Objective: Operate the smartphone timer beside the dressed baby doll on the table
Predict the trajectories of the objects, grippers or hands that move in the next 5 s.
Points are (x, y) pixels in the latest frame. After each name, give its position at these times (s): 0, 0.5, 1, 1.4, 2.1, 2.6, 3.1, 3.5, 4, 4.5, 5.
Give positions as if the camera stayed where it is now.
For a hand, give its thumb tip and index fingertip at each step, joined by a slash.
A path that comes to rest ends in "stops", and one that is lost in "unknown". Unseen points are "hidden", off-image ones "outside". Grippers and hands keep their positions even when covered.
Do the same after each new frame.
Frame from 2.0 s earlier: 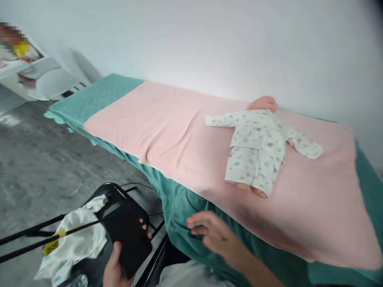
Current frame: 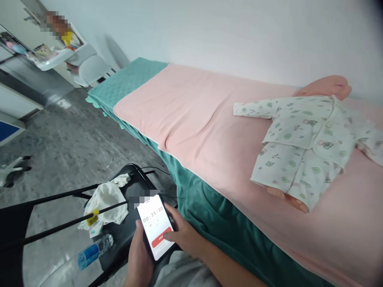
left hand: (145, 221)/(152, 215) (144, 219)/(150, 211) (143, 218)/(149, 209) (143, 217)/(150, 208) (143, 217)/(152, 207) (146, 215)/(153, 205) (146, 214)/(158, 204) (147, 213)/(163, 206) (144, 214)/(161, 206) stops
right hand: (163, 238)/(164, 206) (165, 245)/(165, 204) (164, 246)/(166, 203) (164, 233)/(164, 204) (165, 221)/(160, 200) (156, 229)/(163, 198) (165, 233)/(166, 198) (170, 248)/(170, 203) (169, 252)/(169, 203) stops

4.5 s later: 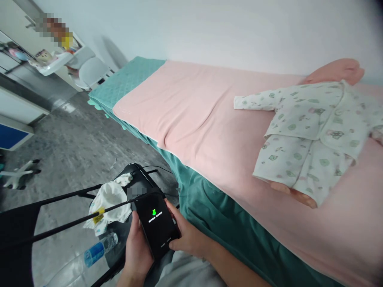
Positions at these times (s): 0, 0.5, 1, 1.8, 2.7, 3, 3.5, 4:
black smartphone: (157, 225) (158, 225) (159, 224) (159, 223) (163, 221) (163, 219) (163, 220) (157, 219)
left hand: (141, 213)/(160, 205) (142, 213)/(158, 204) (143, 213)/(158, 204) (146, 212)/(160, 203) (149, 209)/(166, 201) (149, 210)/(165, 200) (147, 211)/(163, 201) (143, 211)/(158, 201)
right hand: (168, 251)/(167, 202) (168, 252)/(168, 202) (170, 252)/(169, 202) (169, 242)/(170, 201) (170, 233)/(171, 198) (169, 223)/(171, 197) (170, 224)/(169, 198) (169, 236)/(167, 200)

